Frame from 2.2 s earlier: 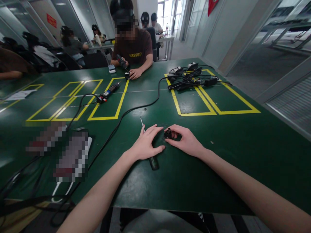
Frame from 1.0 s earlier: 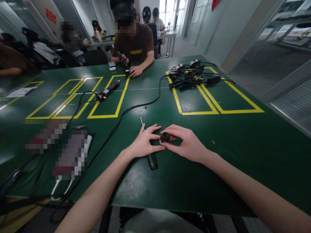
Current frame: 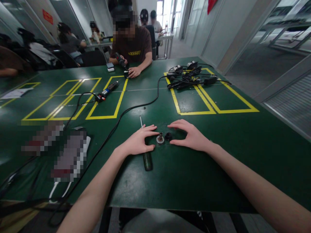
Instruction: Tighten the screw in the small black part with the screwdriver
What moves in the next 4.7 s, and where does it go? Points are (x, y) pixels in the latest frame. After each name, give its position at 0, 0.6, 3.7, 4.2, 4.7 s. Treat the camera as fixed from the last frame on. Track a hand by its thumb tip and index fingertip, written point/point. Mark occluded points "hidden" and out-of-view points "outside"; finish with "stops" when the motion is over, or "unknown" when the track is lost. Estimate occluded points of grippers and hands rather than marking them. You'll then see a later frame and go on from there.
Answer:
small black plastic part: (168, 137) (168, 142) hidden hidden (201, 114)
left hand: (153, 147)/(160, 134) (144, 135)/(157, 125) (159, 136)/(161, 135) (158, 136)/(161, 135) (145, 133)/(155, 133)
right hand: (169, 142)/(167, 129) (158, 151)/(158, 140) unknown

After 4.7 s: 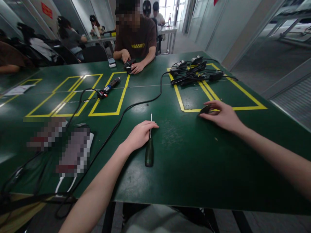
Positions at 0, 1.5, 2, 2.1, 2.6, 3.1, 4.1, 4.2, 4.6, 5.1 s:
green-handled screwdriver: (150, 144) (158, 106) (202, 87) (204, 87) (199, 92) (189, 96) (182, 95) stops
small black plastic part: (206, 111) (156, 141) (158, 137) (159, 135) (162, 132) stops
right hand: (193, 119)/(195, 110) (147, 119)/(141, 103) (190, 68)/(194, 58) (185, 73)/(188, 60) (182, 83)/(179, 70) (165, 100)/(170, 71) (174, 94)/(178, 63) (172, 94)/(178, 64) (171, 94)/(174, 65) (165, 98)/(166, 55)

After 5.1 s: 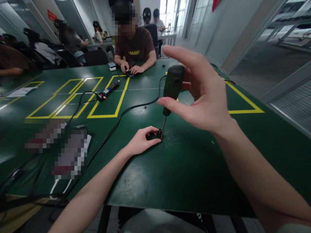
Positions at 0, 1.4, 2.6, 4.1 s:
green-handled screwdriver: (169, 100) (167, 99) (169, 96) (175, 95)
right hand: (157, 103)/(156, 62) (158, 106)/(152, 68) (161, 97)/(156, 66) (214, 39)/(170, 95)

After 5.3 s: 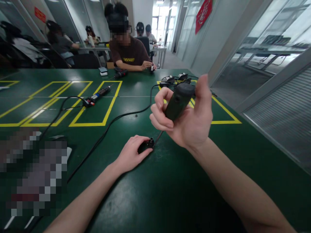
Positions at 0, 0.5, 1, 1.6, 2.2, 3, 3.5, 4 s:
green-handled screwdriver: (173, 113) (165, 114) (172, 115) (170, 114) (171, 112) (163, 110) (170, 113) (168, 114)
right hand: (206, 63)/(168, 111) (182, 68)/(153, 110) (217, 65)/(165, 116) (206, 62)/(167, 117) (206, 69)/(166, 108) (172, 74)/(158, 113) (182, 77)/(165, 122) (172, 80)/(159, 118)

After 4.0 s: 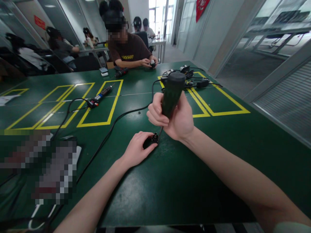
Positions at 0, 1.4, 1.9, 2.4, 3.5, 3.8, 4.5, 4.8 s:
green-handled screwdriver: (169, 107) (160, 106) (165, 106) (163, 105) (161, 108) (163, 107) (174, 105) (171, 103)
right hand: (170, 71)/(160, 111) (174, 64)/(157, 109) (167, 69)/(160, 108) (181, 57)/(157, 106) (177, 63)/(148, 96) (183, 59)/(155, 104) (207, 40)/(171, 102) (195, 46)/(165, 91)

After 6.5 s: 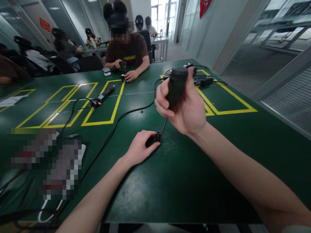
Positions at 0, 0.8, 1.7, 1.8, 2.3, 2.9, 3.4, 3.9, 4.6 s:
green-handled screwdriver: (173, 101) (174, 106) (174, 106) (174, 105) (172, 104) (172, 101) (166, 104) (165, 105) (173, 103)
left hand: (159, 143)/(158, 136) (159, 143)/(157, 136) (152, 139)/(157, 137) (152, 139)/(157, 137) (154, 144)/(157, 137) (158, 144)/(158, 137) stops
right hand: (193, 47)/(168, 94) (218, 42)/(170, 102) (202, 45)/(167, 108) (215, 43)/(166, 104) (209, 39)/(163, 104) (198, 45)/(166, 93) (173, 65)/(157, 88) (167, 79)/(157, 92) (152, 90)/(157, 99)

